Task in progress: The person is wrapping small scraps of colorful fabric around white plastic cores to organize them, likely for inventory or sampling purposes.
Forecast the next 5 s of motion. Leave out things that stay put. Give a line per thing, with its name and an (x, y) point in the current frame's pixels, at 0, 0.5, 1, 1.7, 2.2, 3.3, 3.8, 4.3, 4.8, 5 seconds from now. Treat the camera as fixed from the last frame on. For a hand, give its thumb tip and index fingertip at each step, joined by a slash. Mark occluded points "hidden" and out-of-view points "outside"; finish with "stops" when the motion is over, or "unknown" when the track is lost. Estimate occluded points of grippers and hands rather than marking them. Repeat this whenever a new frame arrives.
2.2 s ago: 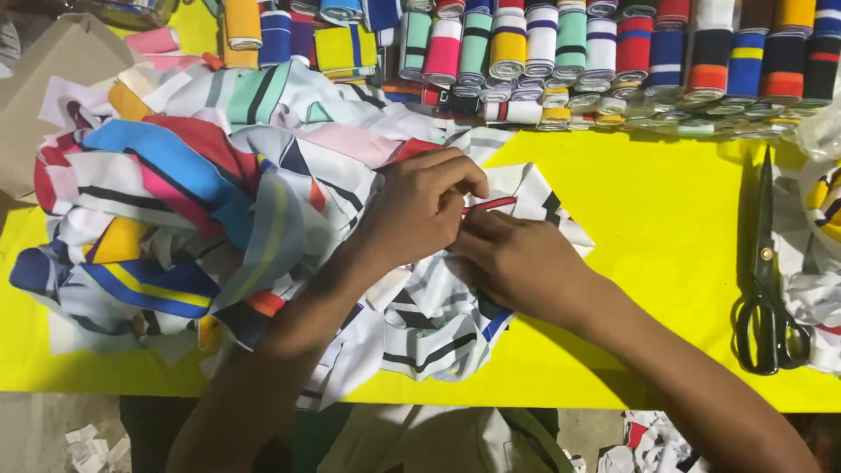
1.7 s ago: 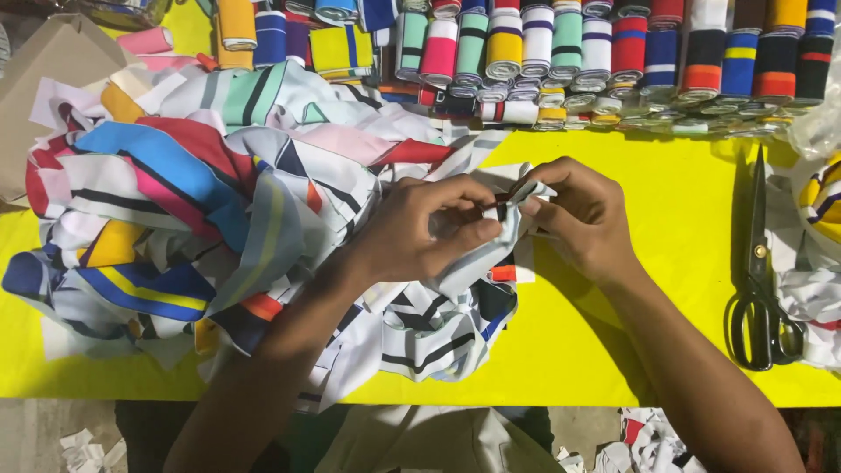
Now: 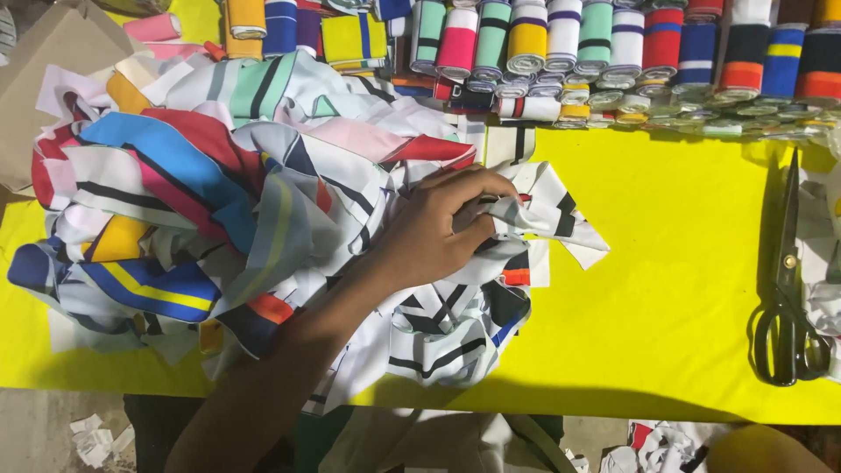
white fabric strip with black stripe: (526, 210) (529, 207) (523, 216) (505, 215) (523, 232) (549, 195) (601, 239) (542, 217) (522, 230) (516, 230)
left hand: (483, 217)/(518, 197) (486, 219)/(517, 196) (485, 216)/(515, 196) (496, 234)/(514, 196) (500, 233)/(496, 219) (441, 144)/(444, 137) (463, 167)/(468, 158) (441, 154)/(448, 136) (501, 202)/(485, 147) (518, 240)/(526, 157)

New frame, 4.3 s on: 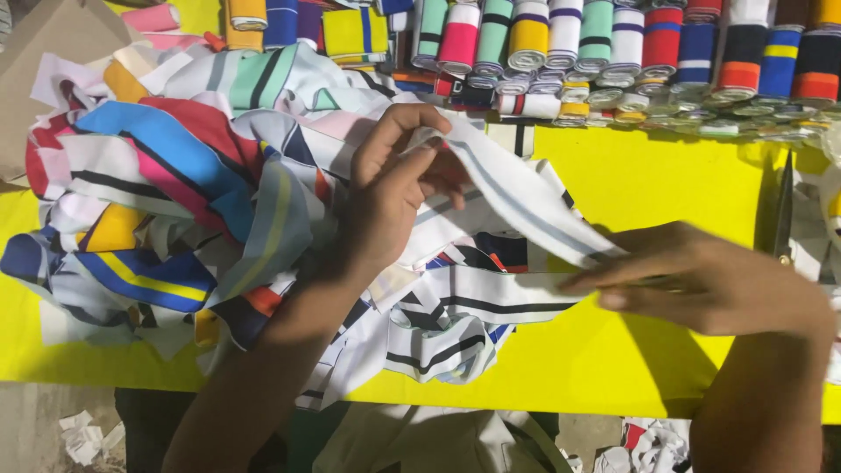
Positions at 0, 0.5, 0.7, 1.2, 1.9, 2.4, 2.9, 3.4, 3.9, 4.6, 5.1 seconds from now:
white fabric strip with black stripe: (539, 217) (518, 231) (512, 230) (510, 222) (513, 218) (514, 229) stops
left hand: (437, 153)/(445, 135) (497, 202)/(481, 146) (515, 240)/(523, 157) (508, 210)/(509, 165) (508, 201)/(505, 169) (495, 203)/(510, 167) (513, 206)/(517, 192) (512, 200)/(519, 190) (515, 204)/(522, 195) (505, 202)/(521, 187) (482, 198)/(516, 196)
right hand: (606, 307)/(569, 299) (586, 237)/(570, 228) (537, 234)/(519, 203) (524, 232)/(527, 209) (535, 220)/(531, 204) (549, 212)/(534, 199) (552, 210)/(533, 188) (538, 210)/(535, 195) (533, 213)/(530, 194) (538, 208)/(534, 192) (551, 221)/(535, 208)

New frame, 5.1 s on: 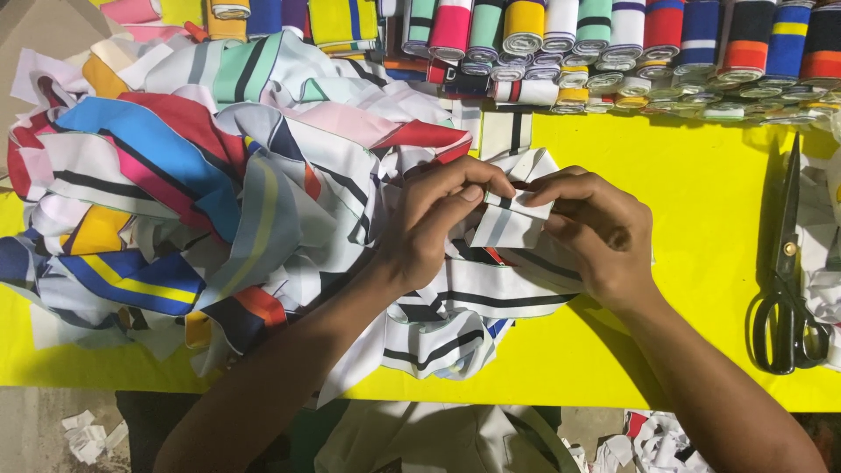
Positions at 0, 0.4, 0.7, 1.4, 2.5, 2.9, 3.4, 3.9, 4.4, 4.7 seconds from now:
left hand: (477, 190)/(512, 187) (514, 208)/(519, 177) (512, 204)/(514, 186) (514, 199)/(519, 187) (511, 197)/(516, 187) (511, 197)/(512, 182) (512, 203)/(513, 184) (510, 198)/(515, 183) (507, 204)/(519, 189) (482, 192)/(509, 181)
right hand: (549, 213)/(532, 199) (533, 208)/(533, 186) (530, 207)/(526, 182) (532, 204)/(526, 184) (529, 212)/(520, 185) (537, 203)/(523, 181) (540, 199)/(521, 177) (529, 207)/(520, 183) (537, 206)/(531, 188) (541, 215)/(527, 196)

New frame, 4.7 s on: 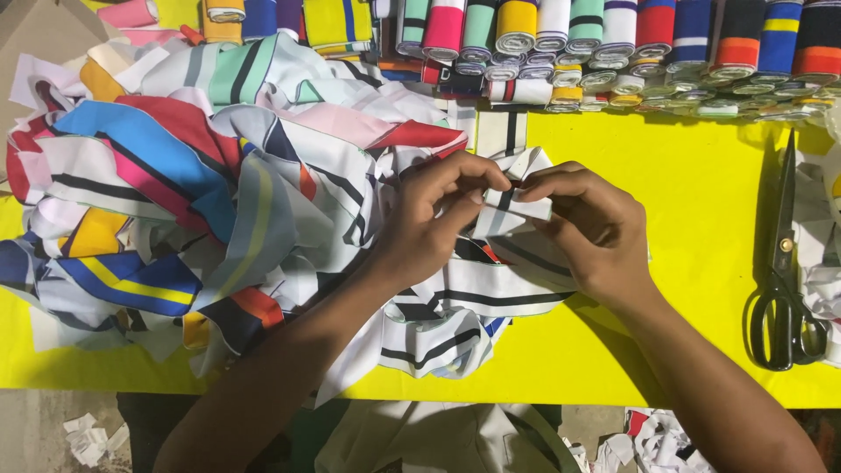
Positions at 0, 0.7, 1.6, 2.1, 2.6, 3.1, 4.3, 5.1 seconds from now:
white fabric strip with black stripe: (510, 212) (519, 200) (518, 202) (514, 203) (517, 195) (509, 206) (514, 199) (516, 197)
left hand: (478, 190)/(505, 179) (510, 203)/(512, 185) (510, 203)/(516, 182) (504, 198)/(513, 182) (500, 197)/(509, 181) (473, 183)/(500, 182) (507, 201)/(508, 184) (503, 197)/(508, 185)
right hand: (537, 213)/(524, 194) (531, 206)/(529, 180) (524, 212)/(521, 192) (519, 201)/(517, 186) (533, 202)/(531, 180) (526, 209)/(522, 185) (524, 199)/(520, 174) (534, 205)/(522, 182)

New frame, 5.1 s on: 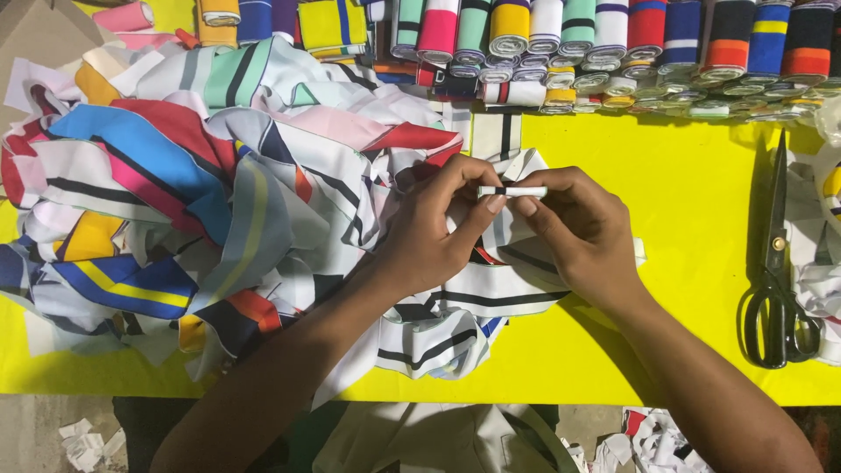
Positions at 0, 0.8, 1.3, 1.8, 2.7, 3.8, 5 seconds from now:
white fabric strip with black stripe: (510, 200) (506, 197) (506, 197) (531, 220) (552, 194) (513, 208) (511, 209)
left hand: (497, 199)/(502, 187) (492, 200)/(495, 167) (500, 200)/(499, 177) (514, 244)/(500, 243) (474, 280)/(475, 267) (501, 215)/(512, 192) (501, 215)/(505, 198)
right hand: (528, 207)/(516, 184) (521, 205)/(516, 182) (519, 207)/(512, 178) (569, 199)/(561, 183) (657, 143)/(665, 136) (524, 213)/(522, 194) (526, 213)/(517, 179)

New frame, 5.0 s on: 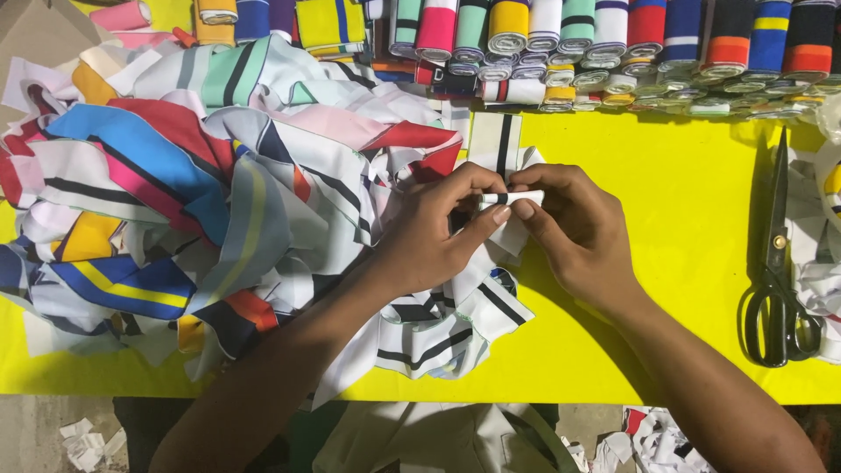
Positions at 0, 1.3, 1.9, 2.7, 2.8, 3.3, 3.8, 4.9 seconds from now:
left hand: (501, 212)/(505, 194) (497, 203)/(504, 187) (482, 204)/(502, 193) (489, 201)/(499, 181) (489, 201)/(502, 185) (495, 202)/(507, 182) (494, 201)/(509, 183) (482, 202)/(505, 191)
right hand: (526, 210)/(517, 176) (526, 211)/(520, 188) (529, 212)/(517, 195) (526, 203)/(521, 180) (528, 204)/(524, 181) (526, 208)/(520, 188) (528, 204)/(526, 185) (536, 218)/(524, 192)

